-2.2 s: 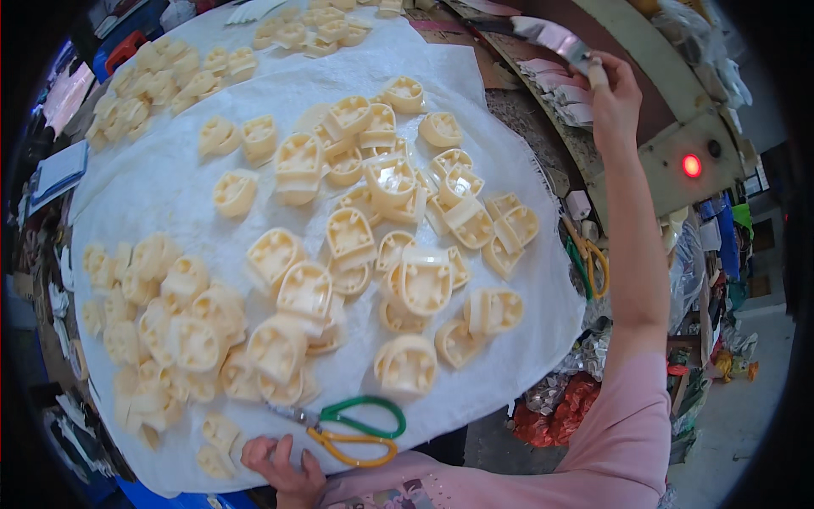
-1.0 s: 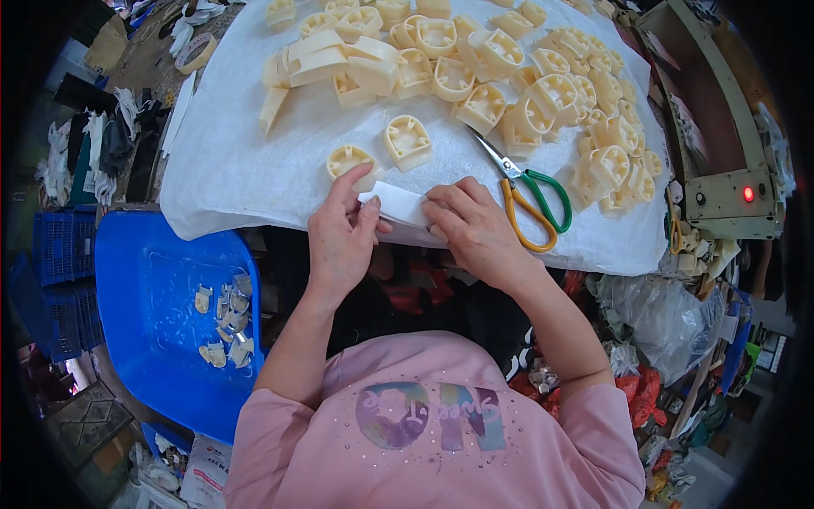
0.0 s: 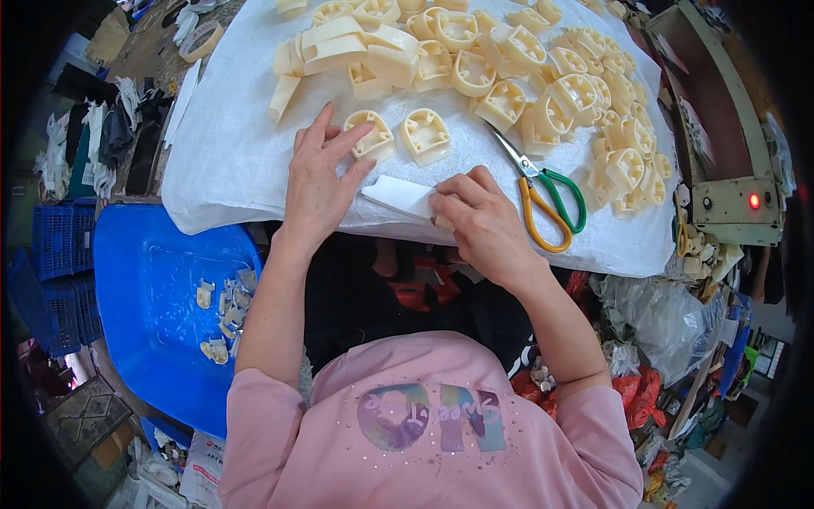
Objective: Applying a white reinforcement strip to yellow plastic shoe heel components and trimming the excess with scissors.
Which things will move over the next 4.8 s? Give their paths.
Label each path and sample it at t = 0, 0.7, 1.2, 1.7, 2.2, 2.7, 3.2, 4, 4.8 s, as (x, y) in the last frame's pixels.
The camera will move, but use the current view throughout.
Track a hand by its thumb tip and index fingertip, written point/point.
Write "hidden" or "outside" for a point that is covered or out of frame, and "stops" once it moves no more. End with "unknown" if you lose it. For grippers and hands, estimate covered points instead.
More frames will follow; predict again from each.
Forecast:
stack of white strips: (410, 199) (414, 194) (446, 207) (426, 197) stops
white and silver strip: hidden hidden (444, 201) (364, 203) (364, 203) (402, 214) (415, 230) (424, 230) (435, 242)
yellow plastic heel: (426, 135) (426, 135) (426, 135) (425, 134) (458, 155) (485, 263) (486, 265) (475, 253) (460, 249)
left hand: (359, 168)/(365, 126) (400, 233)/(417, 220) (435, 234)/(430, 201) (335, 200)/(373, 175) (336, 200)/(368, 179) (399, 219)/(433, 194) (426, 238)/(461, 207) (400, 235)/(427, 214) (429, 255)/(432, 228)
right hand: (452, 222)/(441, 208) (455, 205)/(453, 191) (529, 206)/(536, 186) (469, 160)/(435, 128) (489, 174)/(459, 131) (485, 259)/(512, 240) (485, 259)/(510, 252) (471, 269)/(486, 246) (466, 276)/(455, 258)

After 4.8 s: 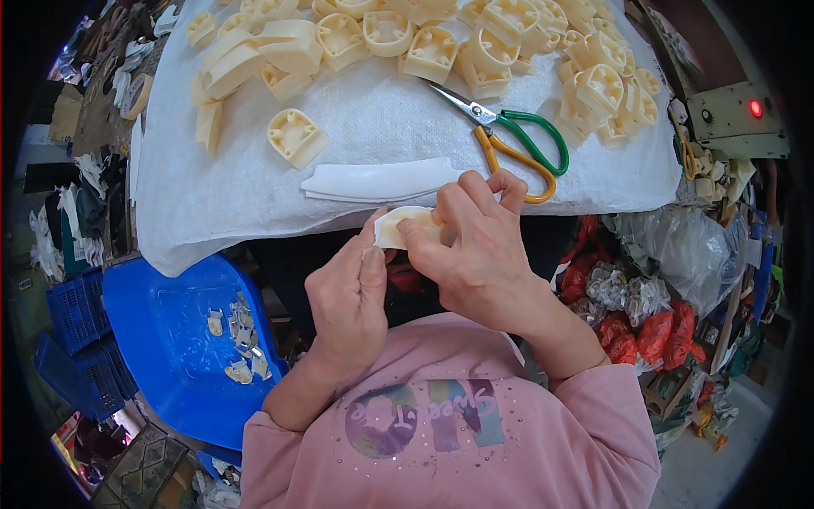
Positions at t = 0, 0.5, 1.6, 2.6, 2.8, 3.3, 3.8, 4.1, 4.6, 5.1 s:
white and silver strip: (385, 227) (389, 237) (399, 243) (405, 241) (398, 226) (438, 217) (431, 216) (421, 217) (438, 225) (448, 230)
yellow plastic heel: (410, 229) (407, 244) (414, 256) (417, 254) (410, 241) (404, 255) (429, 244) (428, 242) (440, 257) (432, 235)
left hand: (377, 244)/(382, 211) (373, 245)/(420, 214) (394, 269)/(390, 247) (425, 274)/(411, 253) (407, 258)/(401, 248) (401, 271)/(398, 279) (425, 272)/(418, 277) (428, 268)/(419, 270) (428, 274)/(420, 281) (424, 252)/(409, 252)
right hand: (434, 254)/(409, 239) (430, 264)/(406, 252) (433, 269)/(416, 247) (442, 267)/(417, 247) (436, 262)/(409, 242) (480, 243)/(476, 210) (490, 246)/(462, 217) (471, 256)/(449, 219) (458, 273)/(430, 202) (453, 218)/(439, 154)

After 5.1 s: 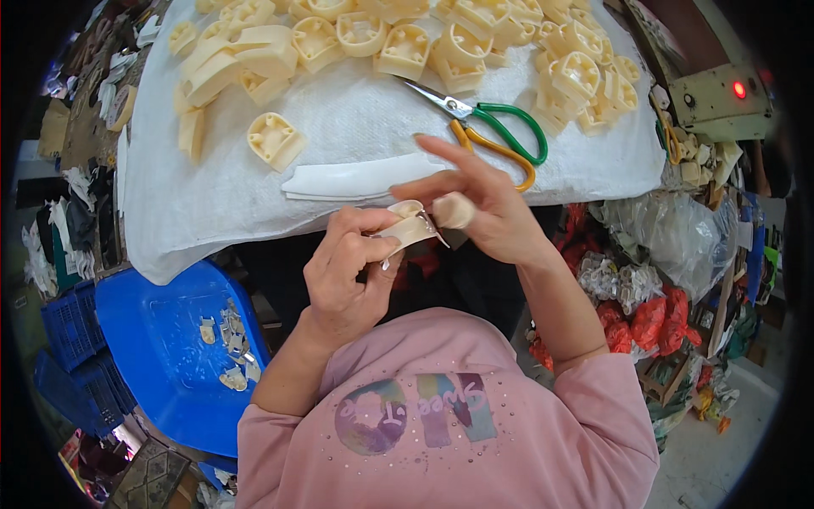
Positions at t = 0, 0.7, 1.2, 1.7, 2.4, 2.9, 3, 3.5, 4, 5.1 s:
white and silver strip: (425, 223) (429, 210) (402, 248) (441, 227) (381, 215) (377, 230) (378, 231) (406, 248) (397, 216) (361, 226)
yellow plastic heel: (408, 228) (413, 230) (437, 257) (420, 239) (402, 248) (396, 264) (399, 264) (421, 279) (400, 252) (391, 240)
left hand: (402, 246)/(387, 247) (409, 238)/(390, 230) (433, 256)/(416, 242) (415, 244)/(404, 243) (389, 238)/(403, 183) (379, 229)/(402, 197) (388, 231)/(403, 193) (373, 229)/(408, 179) (370, 209)/(379, 177) (392, 260)/(372, 190)
right hand: (429, 211)/(413, 149) (439, 230)/(438, 204) (442, 238)/(445, 228) (460, 208)/(446, 171) (415, 279)/(422, 190) (409, 293)/(404, 210) (409, 292)/(399, 211) (413, 224)/(394, 230) (406, 245)/(389, 194) (415, 235)/(390, 198)

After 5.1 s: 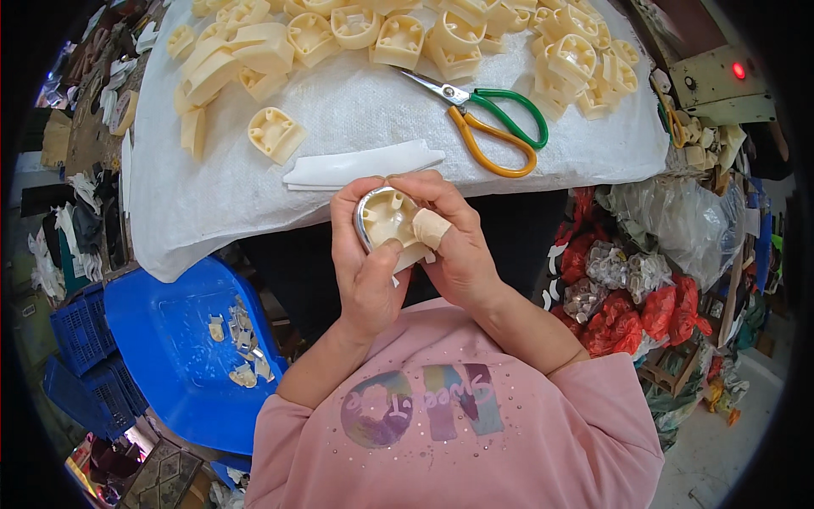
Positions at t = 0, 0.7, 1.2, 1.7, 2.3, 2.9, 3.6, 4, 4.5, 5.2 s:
white and silver strip: (361, 214) (362, 205) (362, 211) (364, 214) (400, 191) (410, 196) (425, 187) (423, 186) (425, 207) (410, 242)
yellow plastic heel: (392, 227) (396, 220) (393, 226) (394, 229) (408, 224) (413, 230) (418, 228) (412, 220) (438, 218) (434, 243)
left hand: (393, 246)/(372, 179) (390, 235)/(375, 168) (389, 239)/(377, 177) (375, 228)/(388, 180) (412, 255)/(385, 189) (428, 249)/(391, 206) (427, 235)/(414, 191) (424, 236)/(410, 197) (407, 247)/(424, 230) (413, 249)/(409, 242)
right hand: (416, 221)/(389, 185) (419, 204)/(394, 172) (412, 225)/(392, 178) (394, 261)/(386, 191) (445, 189)/(422, 180) (437, 192)/(418, 195) (445, 208)/(422, 174) (420, 221)/(415, 168) (462, 192)/(431, 164) (422, 195)/(406, 208)

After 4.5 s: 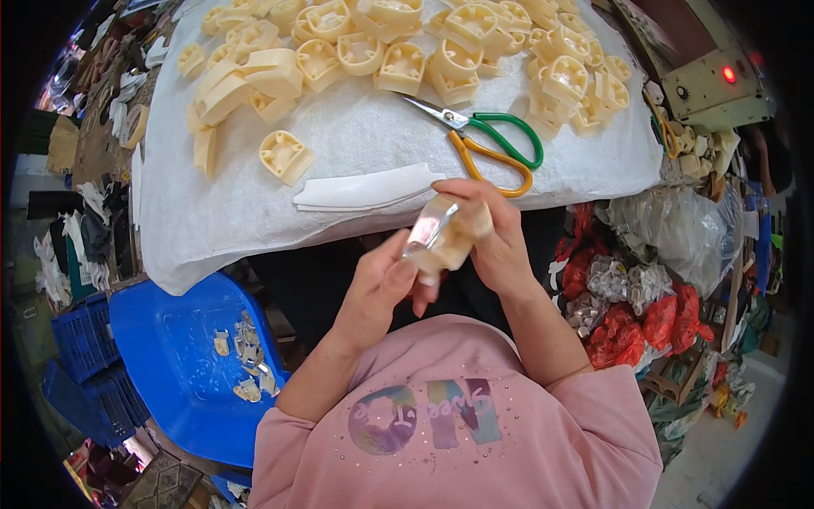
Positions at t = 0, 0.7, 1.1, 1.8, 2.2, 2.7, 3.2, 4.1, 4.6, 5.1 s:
white and silver strip: (429, 225) (414, 259) (461, 272) (435, 265) (445, 271) (439, 259) (432, 269) (388, 260) (340, 249) (344, 263)
yellow plastic heel: (441, 235) (438, 259) (441, 268) (413, 254) (423, 259) (418, 253) (410, 252) (365, 249) (350, 222) (352, 228)
green and yellow handled scissors: (468, 131) (468, 131) (468, 131) (468, 131) (468, 131) (468, 131) (468, 131) (468, 131) (480, 133) (489, 269)
left hand: (412, 263)/(428, 248) (418, 265)/(414, 259) (427, 277)/(427, 273) (403, 268)/(394, 264) (404, 269)/(408, 270) (405, 264)/(395, 249) (392, 263)/(389, 260) (359, 266)/(331, 259) (330, 244)/(315, 229) (331, 245)/(324, 230)
right hand: (463, 211)/(434, 185) (426, 214)/(410, 227) (425, 221)/(402, 230) (445, 263)/(424, 232) (451, 271)/(439, 254) (439, 250)/(431, 245) (423, 245)/(423, 245) (431, 217)/(415, 194) (518, 176)/(510, 128) (491, 307)/(478, 228)

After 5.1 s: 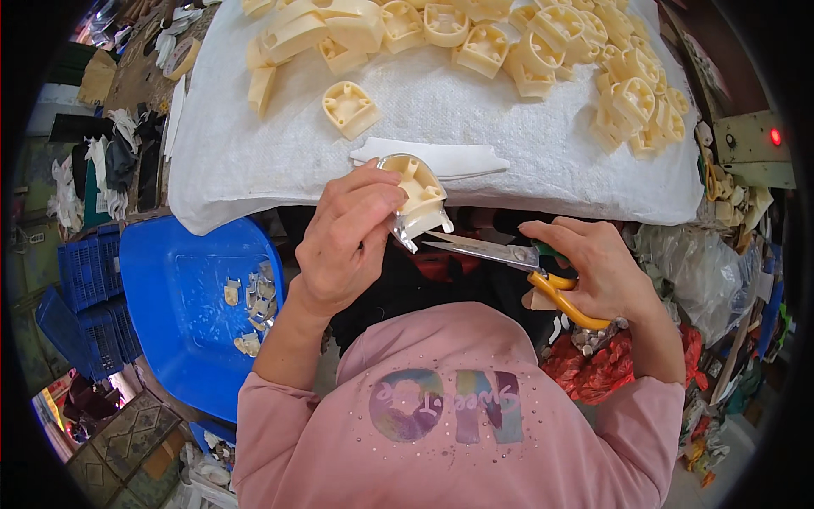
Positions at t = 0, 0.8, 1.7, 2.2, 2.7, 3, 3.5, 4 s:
white and silver strip: (399, 229) (416, 244) (558, 147) (530, 171) (533, 173) (532, 171) (534, 175) (469, 200)
yellow plastic heel: (415, 195) (434, 208) (548, 157) (531, 153) (533, 156) (534, 155) (530, 156) (458, 179)
green and yellow handled scissors: (534, 265) (527, 262) (672, 207) (634, 162) (653, 148) (643, 137) (674, 174) (607, 126)
left hand: (386, 208)/(390, 190) (409, 222)/(424, 211) (537, 187)/(567, 168) (512, 175)/(530, 162) (511, 177)/(528, 161) (512, 177)/(528, 161) (507, 187)/(519, 165) (450, 220)/(446, 196)
right hand: (529, 302)/(530, 223) (528, 307)/(530, 235) (666, 225)/(662, 169) (620, 172)/(620, 132) (622, 145)/(625, 108) (611, 131)/(620, 99) (645, 170)/(653, 131) (584, 154)/(599, 113)

